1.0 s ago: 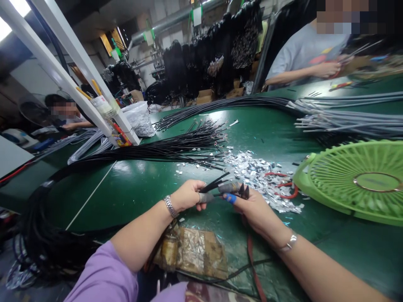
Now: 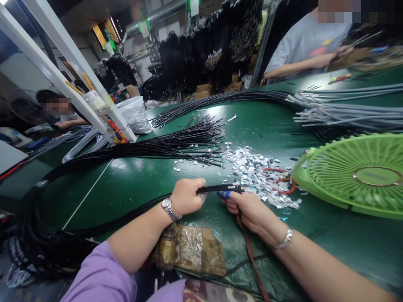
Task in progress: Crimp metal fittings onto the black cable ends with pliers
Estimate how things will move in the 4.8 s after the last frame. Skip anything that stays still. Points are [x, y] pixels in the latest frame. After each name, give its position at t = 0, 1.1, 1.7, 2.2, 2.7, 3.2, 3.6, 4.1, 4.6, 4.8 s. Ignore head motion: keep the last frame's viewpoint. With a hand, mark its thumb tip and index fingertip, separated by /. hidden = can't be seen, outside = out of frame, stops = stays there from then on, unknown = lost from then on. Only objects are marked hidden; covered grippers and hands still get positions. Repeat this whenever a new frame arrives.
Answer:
small bunch of black cables: [209, 189] [207, 182] [205, 180] [209, 182] [208, 183] [210, 190] [207, 181] [206, 183] [214, 194] [211, 188]
left hand: [204, 193]/[201, 196] [217, 190]/[209, 194] [215, 186]/[205, 189] [218, 190]/[209, 191] [220, 191]/[210, 194] [210, 196]/[205, 197] [219, 190]/[209, 193] [218, 192]/[212, 195] [223, 210]/[214, 208] [221, 203]/[213, 203]
right hand: [218, 193]/[225, 194] [217, 189]/[220, 187] [222, 186]/[224, 184] [218, 190]/[220, 187] [222, 195]/[223, 190] [216, 189]/[223, 195] [224, 183]/[221, 191] [219, 195]/[219, 198] [223, 212]/[223, 213] [221, 204]/[222, 204]

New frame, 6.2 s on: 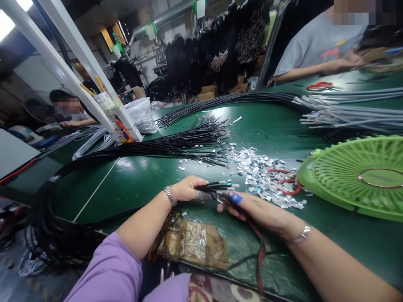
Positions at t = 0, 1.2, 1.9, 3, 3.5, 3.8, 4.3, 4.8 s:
small bunch of black cables: [210, 187] [206, 183] [210, 195] [211, 182] [210, 180] [210, 178] [213, 184] [213, 183]
small pliers with red strap: [229, 200] [222, 200] [221, 211] [230, 189] [230, 190] [232, 183] [238, 186] [235, 186]
left hand: [214, 201]/[207, 199] [212, 198]/[208, 194] [210, 210]/[208, 206] [210, 187]/[206, 189] [214, 188]/[211, 188] [215, 187]/[210, 189] [215, 190]/[210, 193] [214, 190]/[209, 191]
right hand: [227, 194]/[220, 211] [218, 198]/[228, 210] [219, 215]/[214, 219] [229, 192]/[225, 194] [231, 191]/[224, 195] [227, 180]/[230, 190] [221, 184]/[224, 190] [218, 188]/[224, 188]

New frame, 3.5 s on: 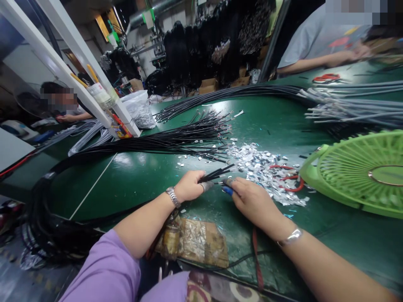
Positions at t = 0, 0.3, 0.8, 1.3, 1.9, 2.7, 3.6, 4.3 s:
small pliers with red strap: [230, 187] [232, 180] [239, 183] [236, 183] [238, 183] [225, 183] [223, 184] [234, 187]
left hand: [214, 184]/[210, 185] [215, 183]/[210, 186] [215, 187]/[210, 190] [213, 186]/[209, 188] [215, 185]/[212, 186] [212, 182]/[209, 184] [217, 181]/[208, 184] [224, 188]/[212, 188]
right hand: [232, 188]/[224, 191] [227, 177]/[230, 187] [222, 181]/[224, 187] [218, 185]/[224, 185] [221, 183]/[226, 185] [222, 186]/[217, 190] [221, 185]/[225, 198] [221, 189]/[222, 189]

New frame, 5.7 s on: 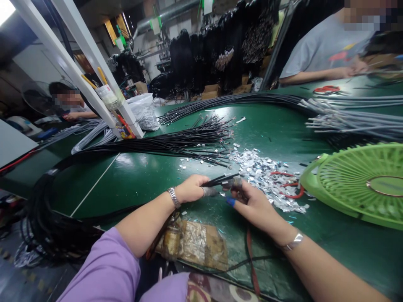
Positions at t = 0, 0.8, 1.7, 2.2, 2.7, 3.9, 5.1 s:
small bunch of black cables: [213, 182] [214, 189] [211, 177] [215, 186] [213, 184] [203, 170] [211, 183]
small pliers with red strap: [239, 195] [241, 191] [246, 188] [238, 194] [242, 189] [250, 192] [223, 191]
left hand: [220, 194]/[216, 194] [218, 198]/[211, 199] [222, 186]/[211, 189] [223, 199]/[215, 201] [218, 194]/[212, 193] [214, 179]/[207, 183] [212, 190]/[207, 192]
right hand: [227, 196]/[224, 191] [224, 199]/[230, 197] [227, 186]/[226, 186] [222, 194]/[223, 197] [227, 187]/[228, 192] [240, 183]/[228, 185] [218, 193]/[217, 200]

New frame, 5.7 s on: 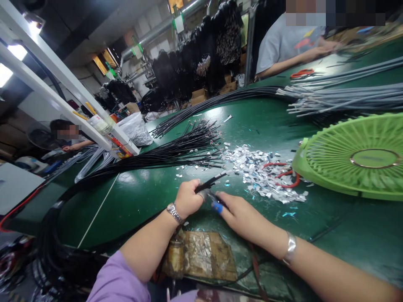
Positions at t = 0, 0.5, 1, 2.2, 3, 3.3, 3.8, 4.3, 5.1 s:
small pliers with red strap: [218, 200] [229, 190] [231, 200] [225, 194] [224, 194] [221, 193] [228, 192] [228, 197] [236, 190]
left hand: [207, 191]/[203, 195] [219, 197]/[210, 200] [216, 206]/[212, 211] [214, 193]/[206, 195] [215, 194]/[210, 195] [215, 189]/[207, 191] [217, 198]/[211, 200] [217, 201]/[213, 200] [214, 195]/[210, 198]
right hand: [215, 204]/[214, 209] [218, 192]/[216, 195] [225, 201]/[221, 208] [222, 196]/[219, 195] [222, 197]/[219, 199] [219, 197]/[218, 199] [214, 194]/[219, 198] [215, 199]/[222, 204] [224, 187]/[227, 192]

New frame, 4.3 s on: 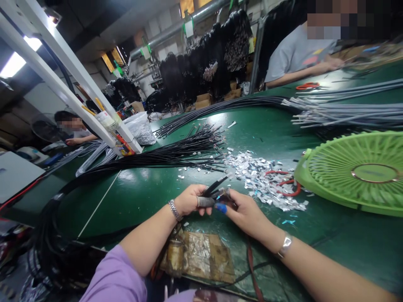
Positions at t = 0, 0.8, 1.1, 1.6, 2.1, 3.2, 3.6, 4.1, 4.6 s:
small pliers with red strap: [229, 200] [238, 194] [232, 196] [233, 193] [238, 192] [237, 191] [232, 199] [235, 191] [234, 199]
left hand: [219, 203]/[214, 202] [215, 198]/[211, 200] [214, 199]/[210, 204] [212, 197]/[209, 202] [218, 200]/[213, 207] [212, 199]/[209, 202] [219, 201]/[213, 201] [222, 202]/[213, 202] [219, 198]/[211, 199]
right hand: [217, 201]/[223, 207] [226, 191]/[229, 196] [225, 197]/[226, 201] [220, 195]/[224, 198] [220, 194]/[226, 198] [221, 195]/[226, 202] [230, 200]/[232, 203] [218, 195]/[224, 200] [221, 198]/[224, 203]

